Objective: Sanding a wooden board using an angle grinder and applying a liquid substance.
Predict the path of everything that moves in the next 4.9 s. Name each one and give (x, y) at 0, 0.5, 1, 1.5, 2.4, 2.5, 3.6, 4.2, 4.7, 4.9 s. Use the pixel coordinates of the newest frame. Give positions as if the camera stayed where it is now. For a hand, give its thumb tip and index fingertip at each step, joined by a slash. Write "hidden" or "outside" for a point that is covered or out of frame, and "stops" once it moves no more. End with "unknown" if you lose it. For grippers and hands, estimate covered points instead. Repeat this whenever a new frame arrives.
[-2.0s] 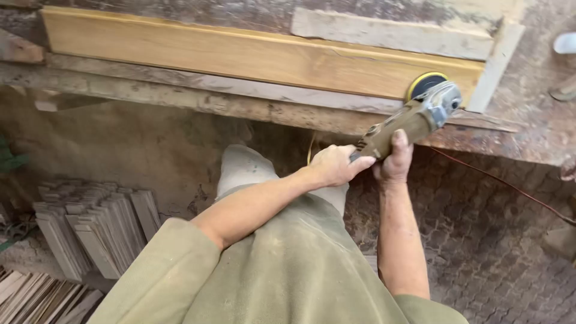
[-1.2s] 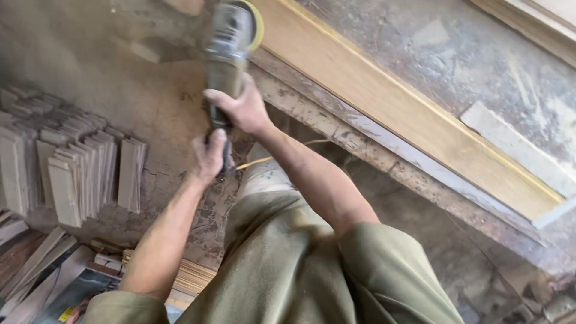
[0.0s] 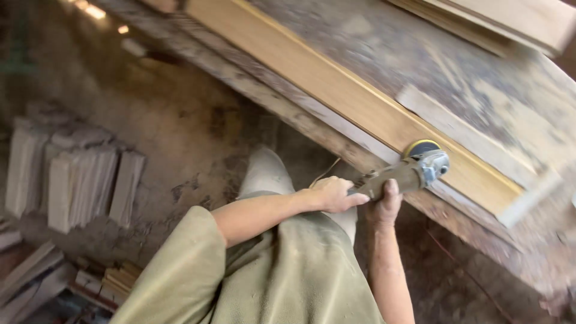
angle grinder with yellow-rimmed sanding disc: (400, 176) (188, 62) (245, 91) (436, 203) (536, 271) (548, 272) (512, 252) stops
small white glue bottle with thin nozzle: outside outside outside outside outside outside outside (523, 242) (424, 248) (401, 218)
left hand: (367, 201)/(347, 198) (169, 97)/(179, 120) (236, 138)/(230, 162) (418, 275)/(397, 249) (265, 307)/(262, 311) (268, 300)/(267, 303) (430, 222)/(414, 218) (477, 279)/(463, 272) (422, 258)/(426, 249) (405, 222)/(398, 214)
right hand: (393, 178)/(388, 169) (141, 59)/(155, 53) (226, 103)/(239, 92) (444, 234)/(451, 222) (507, 308)/(524, 305) (530, 310)/(535, 312) outside (490, 282)/(497, 281) outside (574, 263)/outside

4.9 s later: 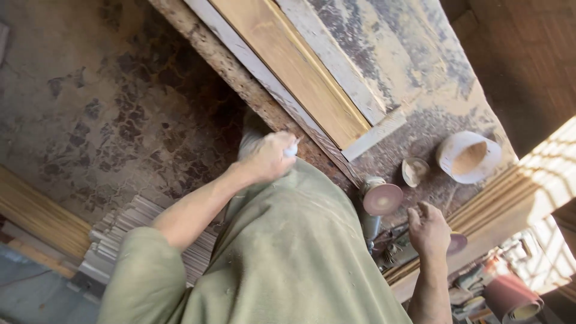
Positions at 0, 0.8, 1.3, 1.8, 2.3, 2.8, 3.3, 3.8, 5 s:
small white glue bottle with thin nozzle: (290, 150) (267, 80) (264, 83) (269, 80) (301, 102) (314, 115) (318, 116) (294, 119) (330, 134)
worn curled sandpaper disc: (414, 171) (414, 171) (414, 171) (414, 171) (414, 171) (414, 171) (414, 171) (414, 171) (433, 177)
left hand: (294, 157)/(290, 149) (272, 84)/(264, 85) (269, 85)/(263, 93) (276, 84)/(268, 87) (309, 107)/(298, 109) (320, 120)/(306, 122) (320, 123)/(309, 125) (302, 122)/(290, 130) (342, 139)/(335, 140)
right hand: (410, 213)/(419, 206) (407, 203)/(405, 208) (387, 205)/(387, 209) (382, 202)/(379, 204) (387, 198)/(388, 204) (382, 194)/(383, 199) (441, 162)/(443, 163) (456, 155)/(450, 155) (422, 172)/(426, 166)

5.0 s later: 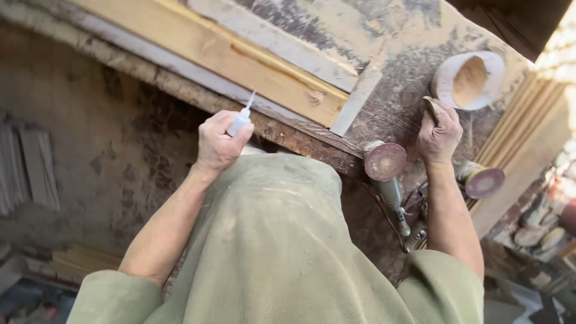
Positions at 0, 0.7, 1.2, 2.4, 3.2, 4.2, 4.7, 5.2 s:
small white glue bottle with thin nozzle: (239, 123) (152, 64) (141, 58) (121, 56) (130, 61) (156, 61) (182, 76) (278, 108)
worn curled sandpaper disc: (431, 111) (303, 111) (299, 108) (317, 113) (199, 56) (207, 84) (311, 100) (347, 118)
left hand: (252, 123)/(245, 128) (166, 70)/(155, 72) (154, 64)/(145, 63) (134, 62)/(128, 61) (143, 65)/(136, 66) (165, 64)/(160, 66) (192, 85)/(185, 83) (281, 113)/(273, 108)
right hand: (424, 109)/(426, 99) (306, 115)/(298, 96) (297, 109)/(301, 97) (316, 108)/(327, 98) (207, 71)/(196, 44) (229, 89)/(227, 77) (303, 104)/(308, 88) (337, 119)/(350, 109)

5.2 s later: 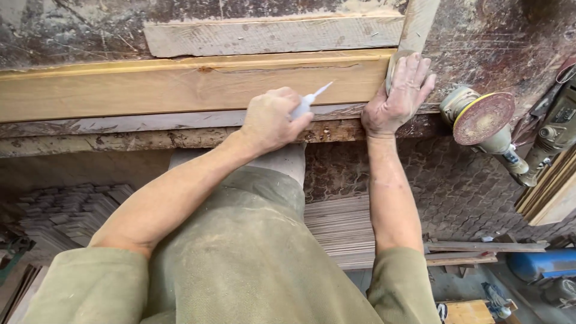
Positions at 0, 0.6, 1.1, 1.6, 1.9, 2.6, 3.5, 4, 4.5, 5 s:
small white glue bottle with thin nozzle: (301, 107) (334, 95) (332, 96) (306, 97) (282, 98) (221, 107) (136, 123) (115, 134) (115, 131) (108, 137)
worn curled sandpaper disc: (399, 72) (403, 71) (404, 71) (403, 71) (399, 70) (395, 69) (313, 86) (313, 77) (352, 78) (298, 92)
left hand: (308, 113)/(295, 110) (343, 100)/(330, 97) (342, 99)/(329, 99) (318, 102)/(304, 101) (294, 102)/(281, 105) (229, 110)/(223, 118) (148, 120)/(144, 134) (132, 133)/(124, 144) (133, 128)/(125, 138) (122, 134)/(118, 141)
right hand: (384, 78)/(400, 58) (386, 78)/(403, 58) (393, 77)/(404, 59) (390, 77)/(404, 58) (391, 76)/(402, 57) (390, 76)/(399, 55) (315, 85)/(314, 63) (328, 82)/(326, 67) (341, 84)/(337, 61) (305, 92)/(295, 69)

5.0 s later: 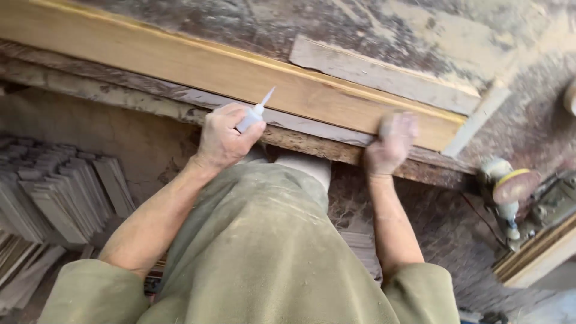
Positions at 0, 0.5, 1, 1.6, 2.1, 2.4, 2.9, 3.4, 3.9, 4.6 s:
small white glue bottle with thin nozzle: (249, 119) (227, 139) (76, 107) (33, 82) (114, 97) (121, 118) (120, 135) (73, 173) (45, 158) (20, 139)
worn curled sandpaper disc: (390, 126) (354, 138) (148, 90) (135, 96) (190, 93) (190, 93) (190, 93) (190, 93) (183, 64) (28, 56)
left hand: (266, 120)/(254, 125) (231, 141)/(227, 151) (82, 106)/(92, 123) (43, 84)/(51, 89) (124, 97)/(130, 111) (128, 114)/(135, 131) (125, 133)/(135, 141) (74, 168)/(87, 177) (45, 150)/(54, 154) (25, 137)/(20, 132)
right hand: (384, 126)/(387, 107) (350, 132)/(342, 133) (169, 101)/(152, 78) (160, 103)/(144, 85) (534, 63)/(549, 48) (575, 73)/outside (490, 75)/(490, 72) (112, 72)/(104, 49) (197, 62)/(186, 49) (55, 66)/(44, 54)

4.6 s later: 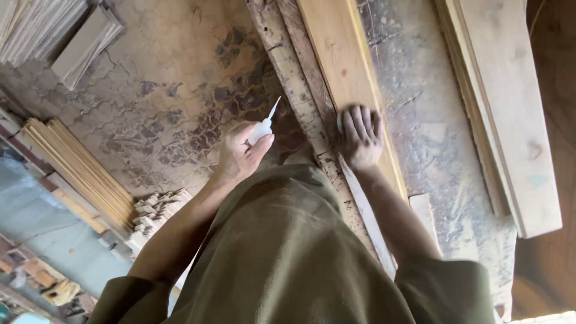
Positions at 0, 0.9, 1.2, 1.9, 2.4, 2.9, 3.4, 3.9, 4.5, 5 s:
small white glue bottle with thin nozzle: (260, 132) (297, 122) (304, 118) (258, 111) (295, 104) (261, 125) (347, 210) (392, 243) (401, 229) (401, 242)
worn curled sandpaper disc: (351, 121) (346, 162) (348, 160) (313, 48) (353, 169) (352, 83) (353, 275) (350, 276) (347, 276) (342, 273)
left hand: (269, 139)/(267, 129) (303, 123)/(299, 125) (310, 119)/(304, 122) (270, 115)/(260, 121) (303, 112)/(295, 113) (267, 128)/(258, 132) (346, 222)/(343, 210) (392, 252)/(389, 239) (399, 237)/(393, 227) (402, 249)/(394, 239)
right hand: (336, 119)/(342, 108) (328, 172)/(337, 155) (341, 172)/(343, 153) (303, 61)/(304, 43) (338, 171)/(350, 158) (331, 78)/(341, 58) (353, 270)/(346, 264) (281, 254)/(276, 252) (341, 274)/(341, 271) (338, 272)/(337, 267)

